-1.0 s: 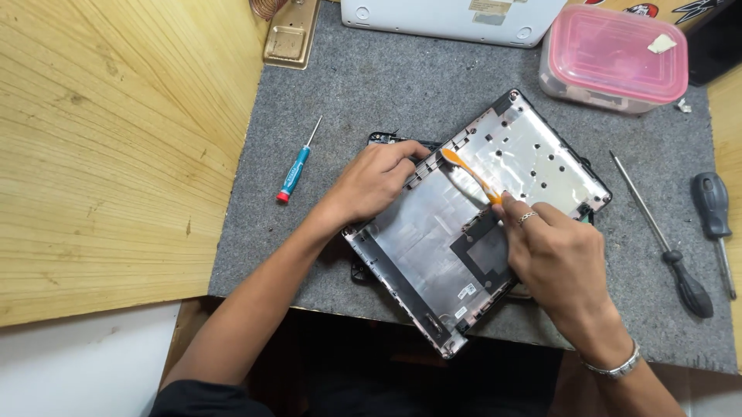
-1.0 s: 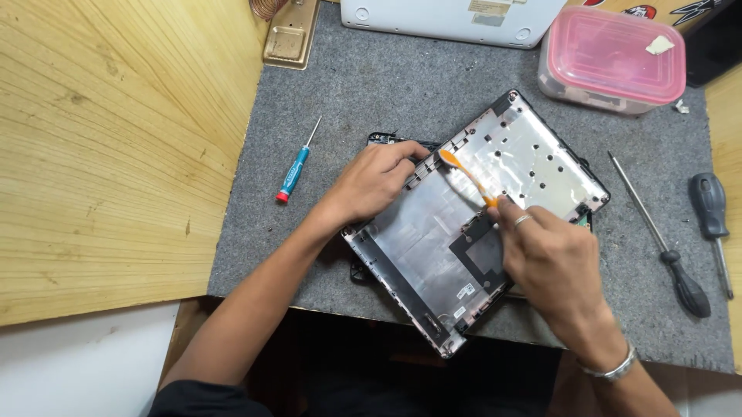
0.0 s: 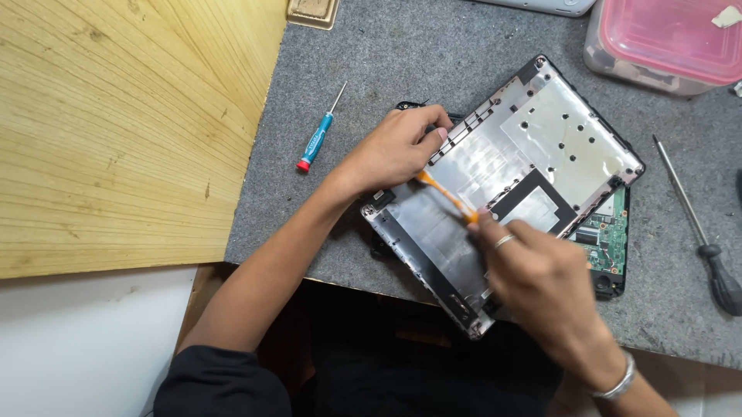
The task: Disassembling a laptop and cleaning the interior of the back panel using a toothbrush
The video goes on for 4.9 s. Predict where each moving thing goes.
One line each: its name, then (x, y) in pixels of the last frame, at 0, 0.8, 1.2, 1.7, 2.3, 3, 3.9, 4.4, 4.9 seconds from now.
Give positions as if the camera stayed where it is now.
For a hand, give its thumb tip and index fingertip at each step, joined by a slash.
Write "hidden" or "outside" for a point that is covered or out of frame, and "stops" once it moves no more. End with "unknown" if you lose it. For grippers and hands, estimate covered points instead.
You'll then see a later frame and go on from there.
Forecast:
silver laptop back panel: (504, 191) (507, 189) (506, 188) (511, 184) (511, 185) (508, 197) (499, 212) (499, 215) (497, 218)
orange and white toothbrush: (452, 200) (465, 206) (469, 244) (508, 240) (518, 283) (545, 292) (583, 267) (561, 250) (534, 247)
left hand: (444, 132)/(446, 138) (445, 132)/(445, 141) (444, 130)/(444, 139) (444, 129)/(446, 136) (441, 129)/(444, 134) (448, 134)/(450, 135) (453, 147)/(461, 148) (455, 151)/(464, 151) (455, 153)/(461, 157)
right hand: (474, 238)/(473, 222) (481, 245)/(478, 226) (506, 276)/(500, 257) (537, 294)/(519, 267) (543, 321)/(543, 303) (567, 340)/(560, 317) (592, 309)/(595, 302) (571, 293)/(573, 277) (560, 280)/(559, 268)

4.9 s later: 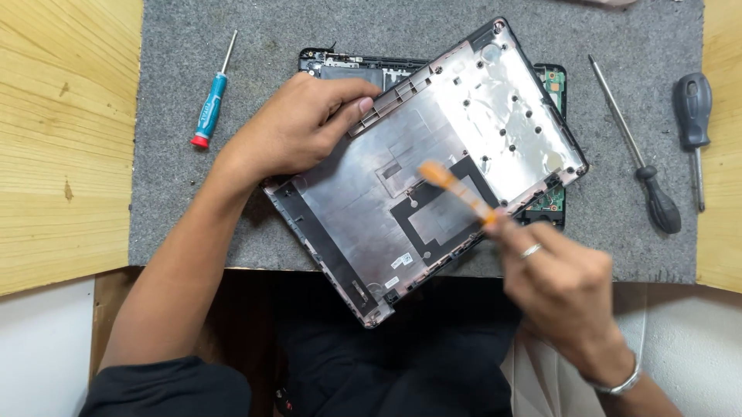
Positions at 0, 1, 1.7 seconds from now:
silver laptop back panel: (427, 174) (425, 177) (349, 134)
orange and white toothbrush: (470, 199) (557, 154) (654, 114)
left hand: (368, 105)/(379, 109) (368, 105)/(380, 103) (260, 130)/(246, 94)
right hand: (498, 230)/(495, 218) (561, 193)/(564, 189) (641, 144)/(649, 140)

